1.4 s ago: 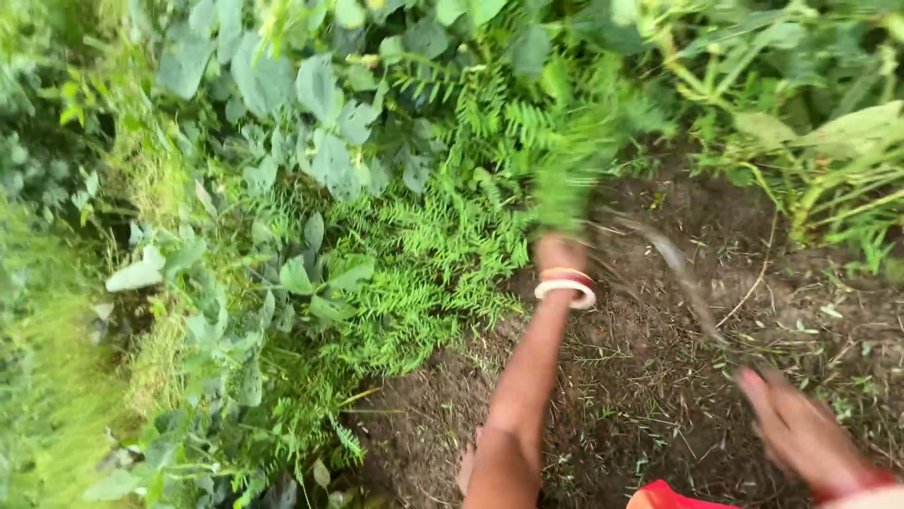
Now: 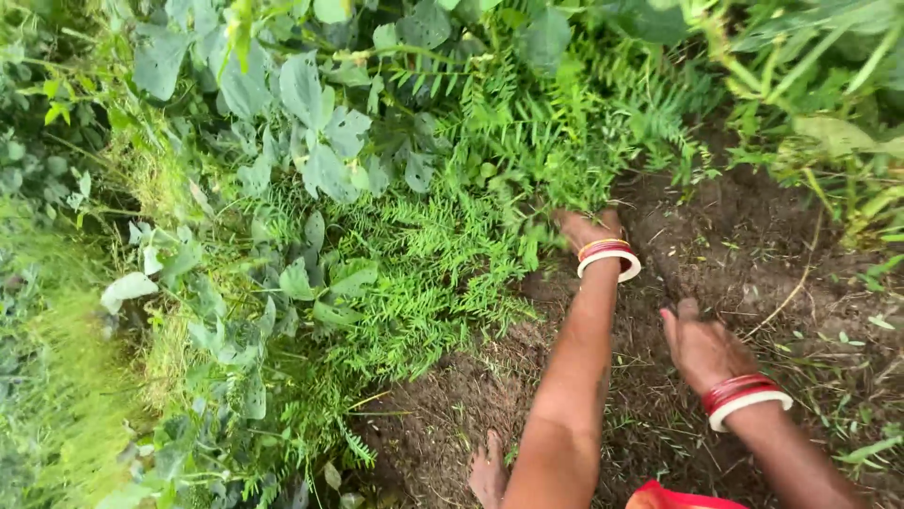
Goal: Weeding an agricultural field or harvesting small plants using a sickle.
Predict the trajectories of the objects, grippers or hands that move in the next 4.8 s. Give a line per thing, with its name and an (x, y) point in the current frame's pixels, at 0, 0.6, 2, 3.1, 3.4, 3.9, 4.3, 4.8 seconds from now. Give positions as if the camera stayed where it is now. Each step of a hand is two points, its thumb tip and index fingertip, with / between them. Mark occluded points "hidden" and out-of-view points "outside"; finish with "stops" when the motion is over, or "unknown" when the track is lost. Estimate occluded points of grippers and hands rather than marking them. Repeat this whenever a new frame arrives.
curved metal sickle: (664, 283) (656, 282) (734, 425) (721, 399) (718, 392) (650, 359) (649, 379) (656, 407)
bunch of green fern-like weeds: (576, 173) (653, 170) (648, 357) (788, 476) (606, 295) (623, 247) (633, 242) (600, 273)
left hand: (606, 213)/(573, 206) (607, 228)/(602, 213) (596, 393)/(590, 376) (679, 446)/(688, 421) (595, 356)/(590, 343) (592, 305)/(575, 285) (591, 309)/(574, 285) (598, 348)/(592, 328)
right hand: (673, 310)/(688, 333) (668, 316)/(683, 310) (758, 479)/(782, 479) outside (767, 493)/(792, 499) (676, 406)/(694, 414) (668, 436)/(690, 435) (695, 484)/(712, 485)

